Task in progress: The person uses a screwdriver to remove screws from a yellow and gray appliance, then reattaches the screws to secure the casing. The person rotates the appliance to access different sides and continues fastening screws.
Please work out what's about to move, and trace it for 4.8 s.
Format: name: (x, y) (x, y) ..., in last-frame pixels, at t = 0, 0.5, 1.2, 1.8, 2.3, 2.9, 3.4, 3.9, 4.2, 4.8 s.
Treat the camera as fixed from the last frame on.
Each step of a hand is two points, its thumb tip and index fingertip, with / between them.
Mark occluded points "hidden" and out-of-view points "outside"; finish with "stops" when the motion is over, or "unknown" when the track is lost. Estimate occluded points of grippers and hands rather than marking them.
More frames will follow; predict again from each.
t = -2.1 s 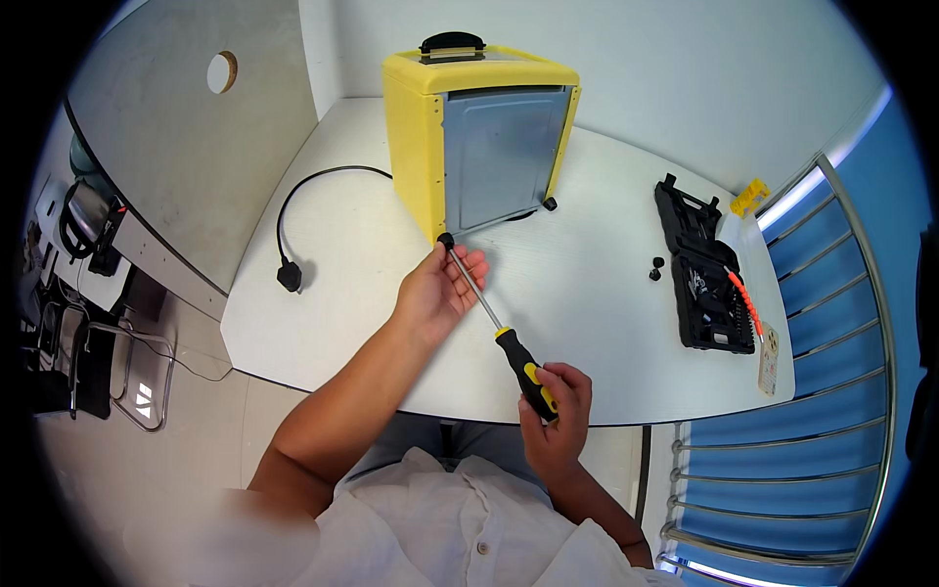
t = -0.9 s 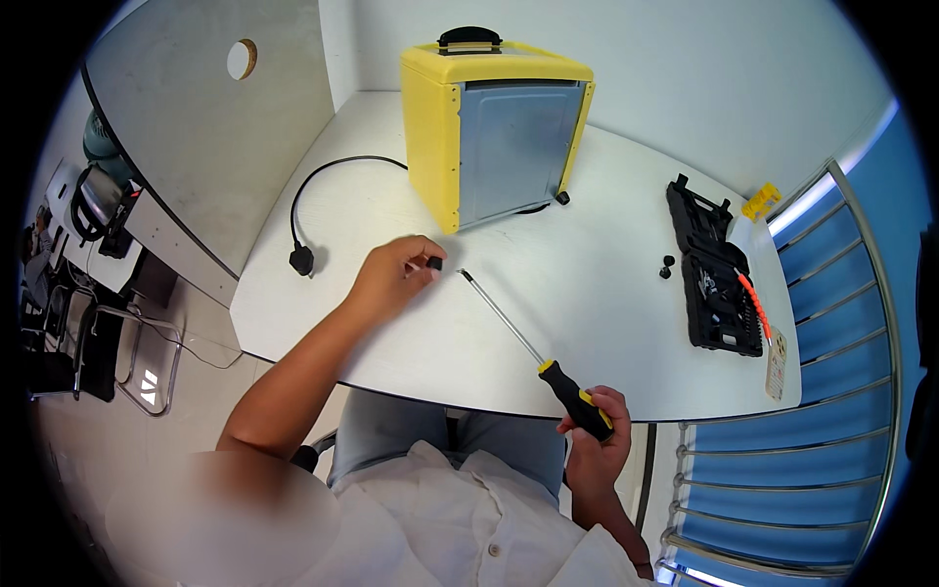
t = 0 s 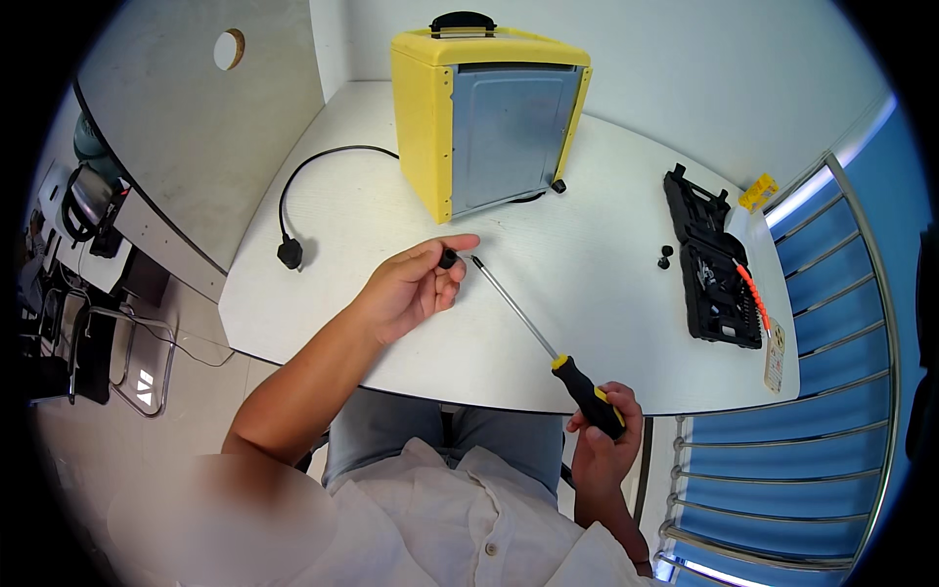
black and yellow screwdriver: (559, 361) (549, 375) (540, 382) (535, 389) (533, 389) (549, 374) (549, 376) (711, 308) (697, 308) (700, 309)
black rubber foot: (448, 258) (443, 262) (445, 266) (446, 267) (451, 276) (458, 276) (463, 285) (627, 301) (673, 277) (664, 285)
left hand: (436, 235)/(468, 245) (427, 238)/(453, 260) (427, 240)/(455, 264) (427, 242)/(454, 262) (439, 254)/(459, 273) (439, 262)/(480, 256) (447, 267)/(450, 273) (607, 295)/(604, 290) (650, 274)/(651, 271) (632, 269)/(639, 263)
right hand: (588, 429)/(608, 396) (581, 438)/(603, 407) (562, 451)/(585, 428) (558, 460)/(581, 441) (558, 458)/(576, 442) (581, 434)/(601, 400) (586, 435)/(602, 403) (699, 367)/(721, 353) stops

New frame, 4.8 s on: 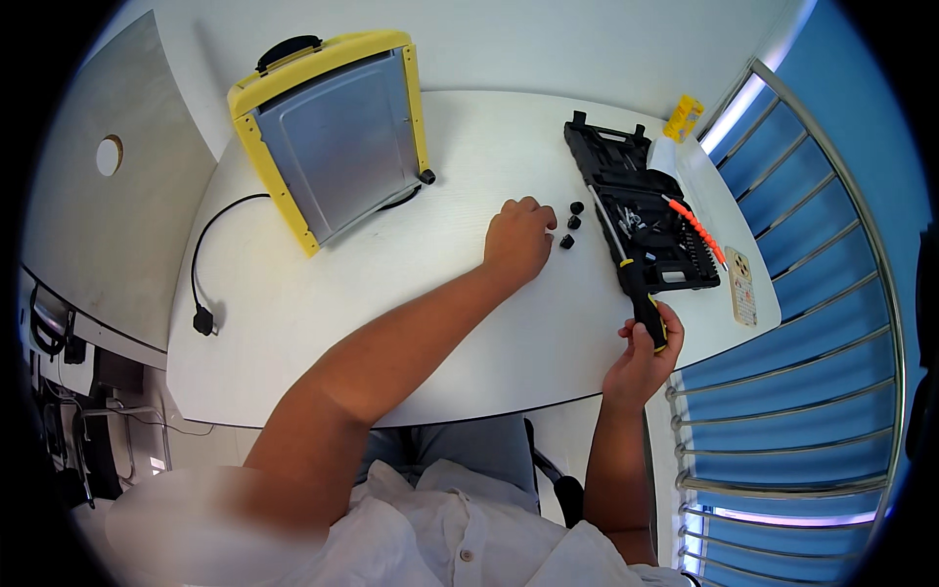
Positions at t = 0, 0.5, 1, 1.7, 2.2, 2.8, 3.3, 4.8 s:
black and yellow screwdriver: (627, 263) (626, 262) (625, 263) (628, 265) (630, 266) (631, 265) (630, 265) (491, 260)
black rubber foot: (566, 242) (566, 242) (551, 275) (576, 238) (571, 230) (588, 250) (584, 241) (584, 241)
left hand: (543, 239)/(548, 229) (483, 122)/(497, 105) (552, 290)/(558, 266) (577, 252)/(579, 232) (571, 240)/(569, 226) (584, 256)/(584, 244) (575, 246)/(581, 220) (378, 93)/(389, 47)

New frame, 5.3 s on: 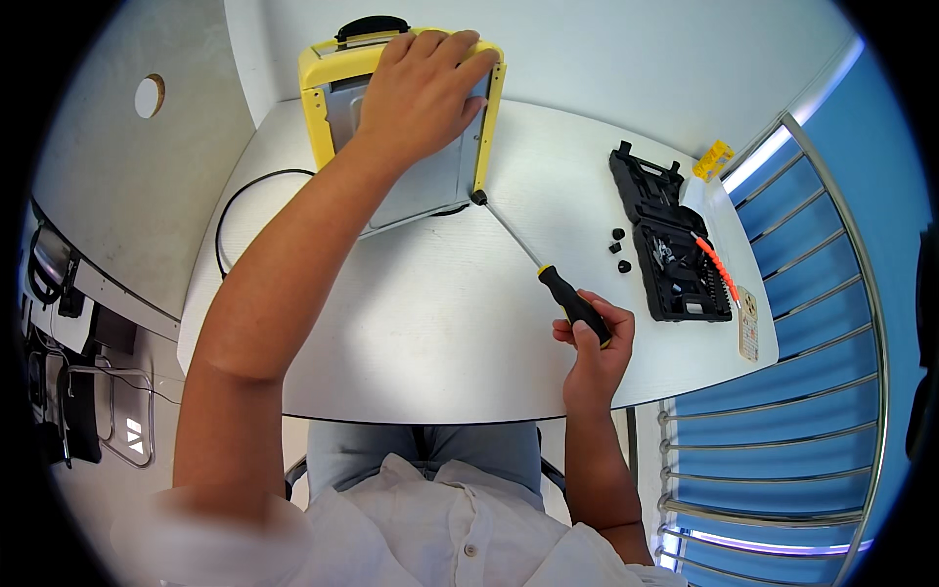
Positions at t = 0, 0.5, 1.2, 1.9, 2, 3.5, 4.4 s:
black and yellow screwdriver: (543, 269) (515, 279) (532, 272) (536, 274) (536, 275) (538, 264) (566, 294)
black rubber foot: (478, 197) (478, 197) (478, 197) (478, 197) (478, 197) (478, 197) (508, 204)
left hand: (469, 92)/(492, 54) (468, 89)/(485, 56) (479, 84)/(473, 40) (482, 85)/(474, 47) (483, 86)/(475, 48) (488, 222)/(492, 230) (499, 202)/(522, 209)
right hand: (576, 324)/(594, 305) (522, 350)/(543, 331) (559, 317)/(566, 301) (552, 317)/(567, 291) (552, 315)/(572, 285) (561, 309)/(574, 272) (576, 343)/(590, 306)

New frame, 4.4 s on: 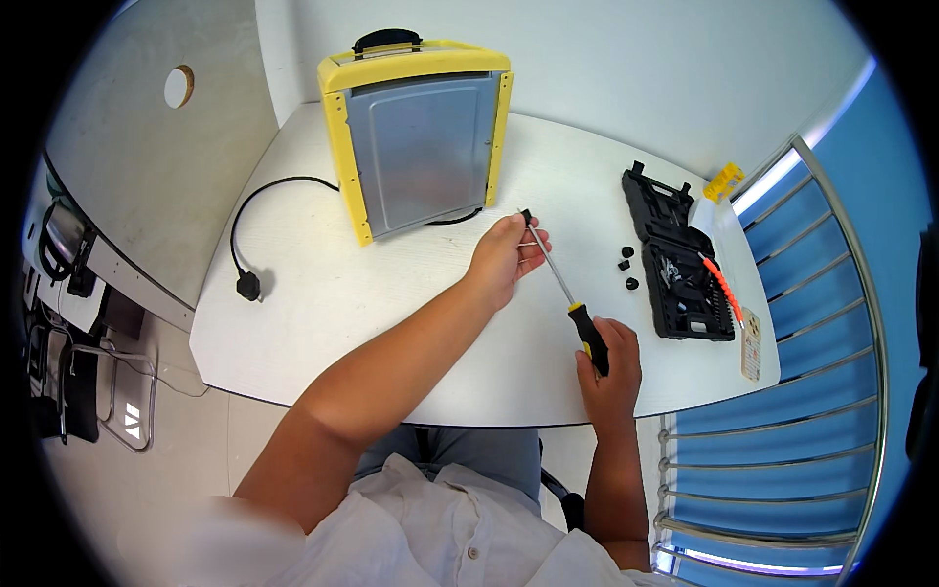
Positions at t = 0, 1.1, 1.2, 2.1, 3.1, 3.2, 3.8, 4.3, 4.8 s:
black and yellow screwdriver: (575, 307) (596, 356) (596, 358) (679, 323) (674, 321) (675, 322) (684, 326) (683, 318) (691, 291)
black rubber foot: (524, 217) (571, 251) (572, 251) (588, 257) (617, 248) stops
left hand: (516, 215)/(537, 223) (555, 235)/(579, 252) (555, 238)/(580, 253) (577, 249)/(577, 247) (599, 243)/(602, 241) (598, 243)/(602, 239) (252, 264)/(194, 201) unknown
right hand: (583, 354)/(598, 319) (594, 401)/(616, 378) (593, 402)/(616, 379) (664, 363)/(685, 345) (663, 361)/(681, 345) (663, 361)/(681, 345) (672, 361)/(692, 343) (676, 357)/(695, 339) (668, 334)/(688, 309)

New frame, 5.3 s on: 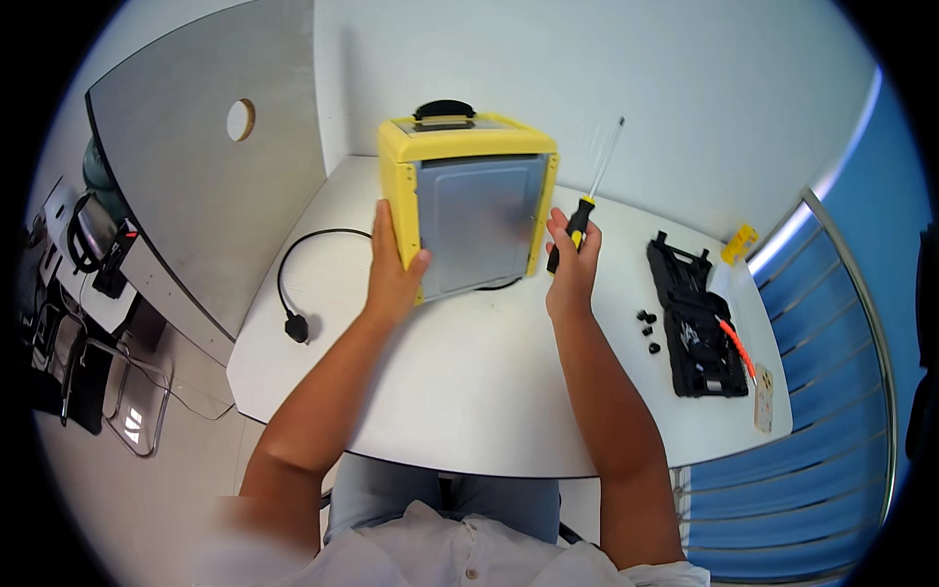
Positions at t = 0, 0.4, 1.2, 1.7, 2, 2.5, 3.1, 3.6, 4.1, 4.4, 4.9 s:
black and yellow screwdriver: (588, 201) (583, 212) (571, 212) (576, 210) (555, 214) (552, 212) (553, 213) (549, 215) (565, 213) (573, 212) (556, 217)
yellow and gray mini oven: (467, 203) (469, 207) (457, 211) (455, 219) (453, 218) (455, 219) (455, 218) (456, 217) (444, 218) (438, 213) (447, 222)
left hand: (430, 249)/(381, 201) (422, 248)/(382, 203) (422, 253)/(368, 205) (369, 239)/(371, 201) (376, 229)/(364, 199) (396, 228)/(367, 196) (406, 230)/(364, 191) unknown
right hand: (563, 228)/(574, 217) (555, 242)/(565, 228) (553, 246)/(556, 227) (555, 241)/(556, 224) (528, 249)/(548, 233) (524, 250)/(548, 232) (522, 251)/(550, 231) (521, 251)/(551, 231) (529, 251)/(556, 232) (532, 249)/(557, 229) (523, 251)/(550, 233)

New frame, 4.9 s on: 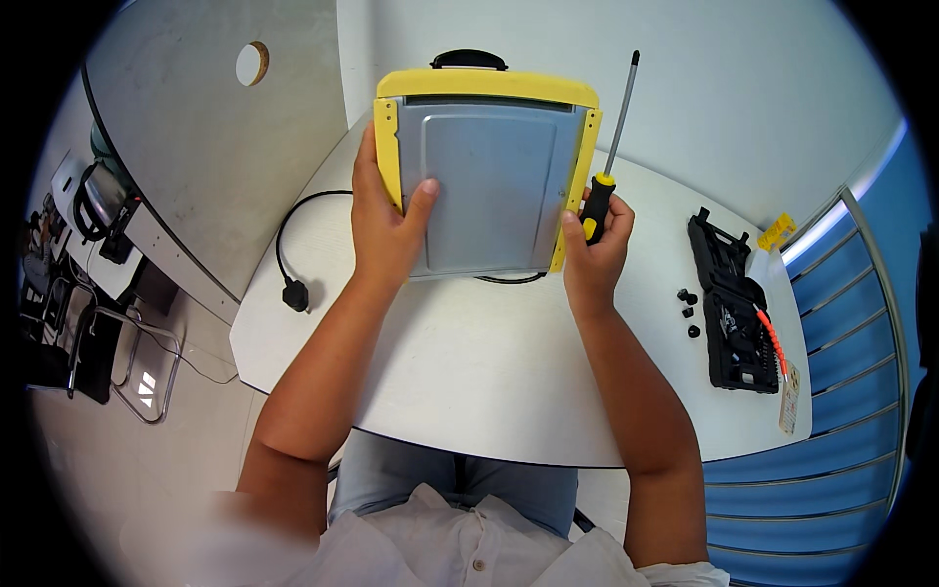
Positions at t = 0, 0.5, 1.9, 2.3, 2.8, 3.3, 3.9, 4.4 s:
black and yellow screwdriver: (606, 178) (606, 183) (622, 194) (619, 198) (627, 195) (631, 200) (616, 198) (620, 285)
left hand: (434, 176)/(376, 128) (422, 169)/(373, 114) (485, 220)/(422, 140) (523, 256)/(531, 184) (508, 239)/(458, 152) (397, 166)/(368, 140) (361, 159)/(392, 146) (549, 120)/(553, 58)
right hand: (568, 213)/(598, 195) (569, 215)/(595, 200) (607, 215)/(604, 206) (610, 216)/(601, 208) (611, 217)/(608, 211) (597, 220)/(604, 201) (588, 221)/(589, 204) (611, 326)/(615, 288)

